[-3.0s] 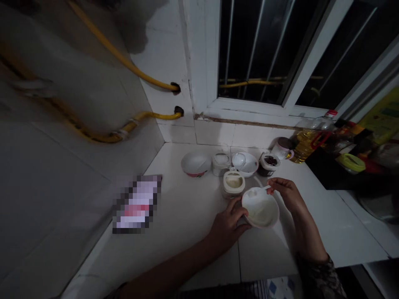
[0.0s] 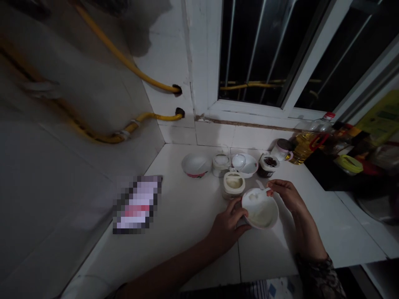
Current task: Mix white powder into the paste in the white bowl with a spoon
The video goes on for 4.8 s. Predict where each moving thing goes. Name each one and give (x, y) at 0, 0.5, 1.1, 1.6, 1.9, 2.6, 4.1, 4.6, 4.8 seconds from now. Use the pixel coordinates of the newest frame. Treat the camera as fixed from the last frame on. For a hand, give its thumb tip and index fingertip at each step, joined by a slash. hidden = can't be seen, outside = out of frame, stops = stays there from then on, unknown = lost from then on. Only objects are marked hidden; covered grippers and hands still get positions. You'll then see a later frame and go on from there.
small white plastic spoon: (261, 193) (245, 179) (262, 196) (258, 202) (261, 197) (260, 191) (257, 206) (261, 198) (261, 196)
right hand: (268, 185)/(267, 186) (259, 182)/(256, 181) (269, 187)/(267, 191) (263, 189)/(262, 194) (267, 185)/(267, 189) (268, 183)/(267, 184) (261, 195)/(259, 201) (267, 187)/(267, 191) (268, 186)/(267, 189)

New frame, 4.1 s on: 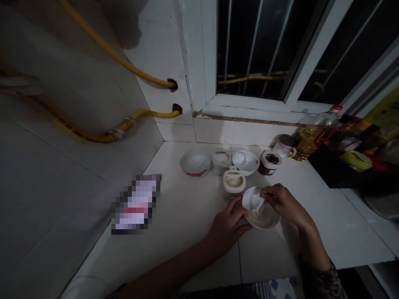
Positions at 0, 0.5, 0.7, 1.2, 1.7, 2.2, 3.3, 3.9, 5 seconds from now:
small white plastic spoon: (258, 205) (263, 198) (262, 195) (261, 191) (247, 176) (263, 189) (261, 194) stops
right hand: (263, 194)/(261, 200) (269, 186)/(268, 190) (270, 185)/(269, 187) (268, 183)/(267, 184) (261, 175)/(257, 176) (272, 180)/(270, 182) (266, 184)/(266, 187) (268, 182)/(268, 186) (268, 183)/(268, 184)

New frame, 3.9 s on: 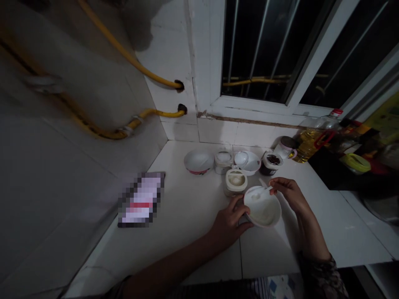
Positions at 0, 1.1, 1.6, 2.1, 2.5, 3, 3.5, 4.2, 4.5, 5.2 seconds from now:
small white plastic spoon: (263, 192) (263, 191) (244, 180) (265, 191) (258, 198) (260, 191) (272, 210) (264, 205) (258, 203) (265, 196)
left hand: (252, 223)/(249, 216) (252, 223)/(249, 216) (252, 224)/(249, 216) (251, 223)/(249, 216) (251, 223)/(249, 207) (252, 223)/(249, 215) stops
right hand: (269, 182)/(269, 185) (269, 182)/(269, 184) (256, 185)/(250, 185) (275, 183)/(273, 185) (265, 191)/(260, 193) (273, 193)/(267, 198) (286, 205)/(280, 216) (272, 195)/(269, 202) (262, 192)/(261, 196) (272, 186)/(271, 188)

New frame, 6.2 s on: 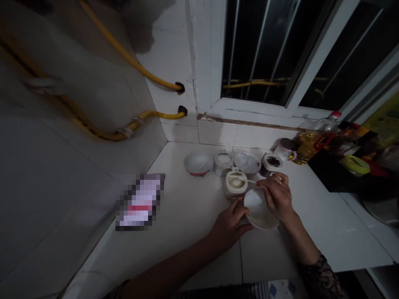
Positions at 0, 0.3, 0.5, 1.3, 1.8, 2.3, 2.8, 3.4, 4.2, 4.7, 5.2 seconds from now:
small white plastic spoon: (246, 180) (263, 190) (260, 198) (263, 195) (262, 194) (263, 194) (263, 191) (245, 180) (262, 209) (266, 200) (264, 196)
right hand: (262, 186)/(255, 187) (273, 182)/(270, 187) (267, 193)/(265, 199) (270, 185)/(269, 187) (269, 185)/(269, 188) (270, 185)/(269, 187) (271, 183)/(270, 184) (259, 186)/(252, 185) (265, 199)/(265, 207) (273, 190)/(272, 193) (273, 186)/(271, 190)

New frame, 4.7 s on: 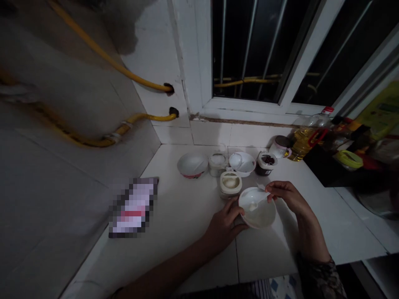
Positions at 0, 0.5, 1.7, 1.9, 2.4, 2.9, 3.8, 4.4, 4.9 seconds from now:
small white plastic spoon: (261, 199) (259, 195) (247, 180) (259, 185) (262, 209) (261, 202) (260, 201) (255, 202) (252, 203)
right hand: (267, 188)/(266, 192) (267, 185)/(265, 188) (262, 178)/(257, 178) (270, 177)/(267, 178) (263, 196)/(262, 201) (268, 190)/(268, 191) (267, 191)/(266, 191) (261, 190)/(260, 193) (258, 193)/(257, 195)

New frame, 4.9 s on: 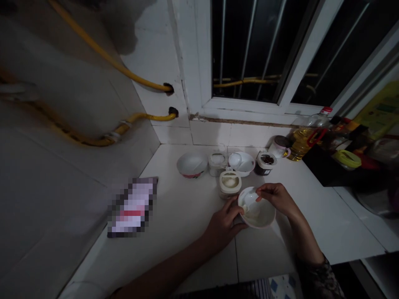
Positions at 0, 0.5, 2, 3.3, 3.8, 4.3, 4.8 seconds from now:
small white plastic spoon: (252, 203) (257, 196) (250, 204) (238, 181) (260, 193) (256, 201) (255, 201)
right hand: (257, 192)/(256, 195) (265, 186)/(264, 187) (255, 193)/(254, 197) (251, 183)/(246, 182) (268, 186)/(266, 189) (263, 190)/(262, 193) (263, 189)/(262, 193)

